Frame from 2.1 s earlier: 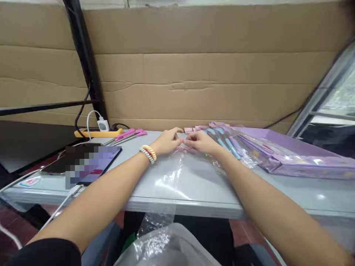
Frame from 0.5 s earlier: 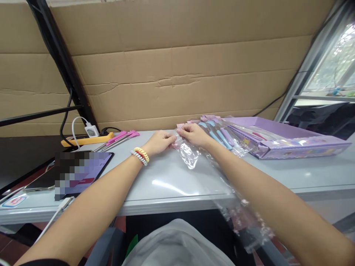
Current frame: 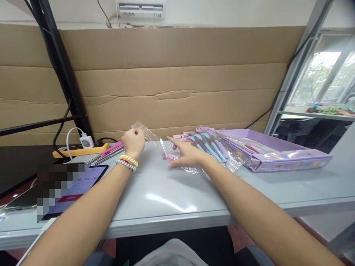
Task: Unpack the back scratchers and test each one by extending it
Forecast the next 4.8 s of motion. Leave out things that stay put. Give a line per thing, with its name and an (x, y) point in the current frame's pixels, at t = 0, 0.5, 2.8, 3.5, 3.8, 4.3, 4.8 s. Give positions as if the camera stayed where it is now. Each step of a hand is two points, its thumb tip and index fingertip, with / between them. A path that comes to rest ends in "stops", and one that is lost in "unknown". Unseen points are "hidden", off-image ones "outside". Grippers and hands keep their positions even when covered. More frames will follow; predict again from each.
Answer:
clear plastic sleeve: (172, 151) (183, 118) hidden hidden hidden hidden hidden
left hand: (139, 131)/(144, 139) (148, 130)/(141, 130) (159, 144)/(156, 142) (169, 162)/(166, 158) stops
right hand: (170, 168)/(168, 138) (187, 128)/(185, 122) unknown

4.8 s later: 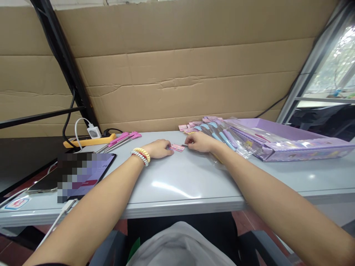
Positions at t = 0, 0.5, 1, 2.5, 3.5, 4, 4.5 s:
blue telescopic back scratcher: (210, 135) (210, 135) (210, 135) (210, 135) (208, 140) (197, 128) (192, 125)
clear plastic sleeve with purple header card: (209, 134) (209, 134) (209, 134) (209, 134) (207, 139) (197, 121) (197, 116)
left hand: (174, 152)/(171, 148) (182, 146)/(176, 138) (184, 147)/(179, 139) (180, 152)/(175, 146) (184, 156)/(179, 147) (187, 146)/(185, 151) unknown
right hand: (190, 147)/(185, 146) (187, 143)/(186, 144) (183, 147)/(182, 143) (205, 138)/(214, 134) (204, 137)/(208, 137) (193, 126)/(198, 134) (184, 128)/(185, 131)

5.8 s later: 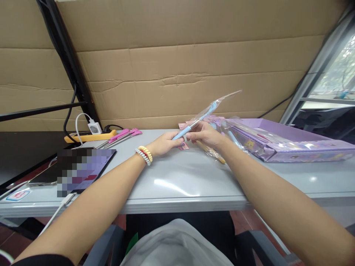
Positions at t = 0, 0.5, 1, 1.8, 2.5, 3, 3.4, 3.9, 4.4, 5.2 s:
clear plastic sleeve with purple header card: (204, 115) (206, 116) (208, 112) (210, 111) (211, 110) (211, 111) (211, 113) (208, 115) stops
left hand: (188, 140)/(191, 144) (189, 146)/(185, 152) (180, 137)/(176, 134) (167, 131)/(169, 133) (172, 136)/(172, 137) (174, 134)/(174, 136) (176, 132)/(175, 132) (173, 129)/(173, 130) (172, 125)/(171, 131) (177, 133)/(176, 140)
right hand: (187, 138)/(185, 132) (185, 135)/(183, 133) (190, 119)/(194, 127) (192, 119)/(195, 126) (191, 119)/(196, 126) (192, 117)/(198, 125) (195, 115)/(200, 122) (196, 113)/(200, 121) (210, 108)/(212, 114) (204, 110)/(206, 116)

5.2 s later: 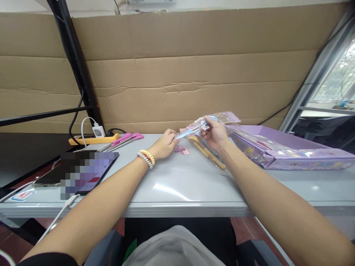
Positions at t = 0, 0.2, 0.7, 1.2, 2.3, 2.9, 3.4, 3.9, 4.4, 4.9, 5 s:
blue telescopic back scratcher: (197, 128) (197, 129) (194, 129) (185, 124) (170, 106) (192, 125) (192, 134) (191, 136) (183, 131) (176, 133) (174, 136)
clear plastic sleeve with purple header card: (207, 123) (210, 124) (212, 123) (218, 121) (176, 167) (174, 173) stops
left hand: (179, 138)/(177, 144) (179, 137)/(178, 144) (175, 137)/(172, 142) (166, 130)/(165, 135) (158, 123)/(160, 130) (175, 133)/(167, 140) (179, 138)/(181, 136) (183, 139)/(178, 144) (178, 134)/(167, 142) (172, 136)/(177, 135) (172, 138)/(178, 135)
right hand: (204, 117)/(207, 123) (210, 114)/(212, 122) (215, 114)/(215, 121) (230, 114)/(221, 118) (186, 160)/(172, 158) (187, 125)/(178, 136) (181, 132)/(179, 136) (179, 134)/(182, 140) (187, 127)/(189, 132) (186, 131)/(191, 126) (184, 132)/(189, 130)

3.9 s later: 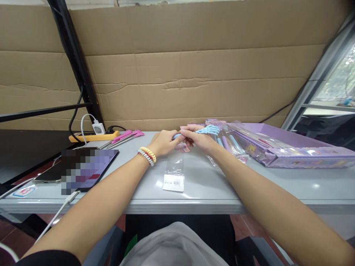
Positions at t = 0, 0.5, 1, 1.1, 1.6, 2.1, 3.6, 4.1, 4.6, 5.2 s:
blue telescopic back scratcher: (192, 133) (184, 129) (177, 131) (174, 133) (170, 137) (171, 138) (172, 136) (172, 136) (174, 138) (174, 133)
left hand: (184, 136)/(178, 142) (179, 132)/(168, 140) (173, 134)/(177, 132) (172, 135)/(178, 132) (182, 137)/(181, 136) (179, 137)/(180, 139) (184, 137)/(178, 140) (181, 135)/(180, 137) (185, 137)/(183, 142) (178, 135)/(168, 142)
right hand: (180, 131)/(182, 137) (188, 125)/(190, 129) (187, 129)/(192, 124) (185, 130)/(189, 128) (183, 132)/(184, 129) (183, 132)/(184, 134) (184, 133)/(185, 132) (184, 130)/(189, 134) (190, 135)/(198, 134) (195, 133)/(204, 130)

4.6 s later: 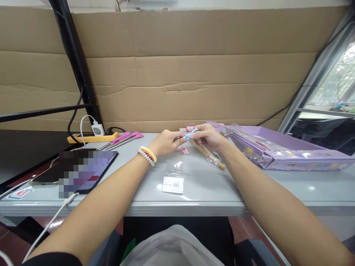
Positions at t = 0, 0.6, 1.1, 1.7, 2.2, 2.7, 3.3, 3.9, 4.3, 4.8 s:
blue telescopic back scratcher: (174, 140) (174, 135) (168, 143) (162, 143) stops
left hand: (185, 139)/(182, 144) (178, 137)/(168, 144) (182, 141)/(186, 140) (183, 140)/(182, 138) (186, 138)/(180, 138) (182, 138)/(183, 142) (187, 139)/(185, 139) (184, 140)/(186, 140) (186, 139)/(190, 140) (188, 138)/(189, 140)
right hand: (190, 138)/(198, 136) (195, 135)/(204, 133) (186, 137)/(191, 137) (185, 133)/(189, 137) (185, 132)/(188, 136) (187, 133)/(190, 135) (185, 133)/(190, 137) (184, 134)/(189, 141) (185, 134)/(190, 139) (187, 133)/(191, 137)

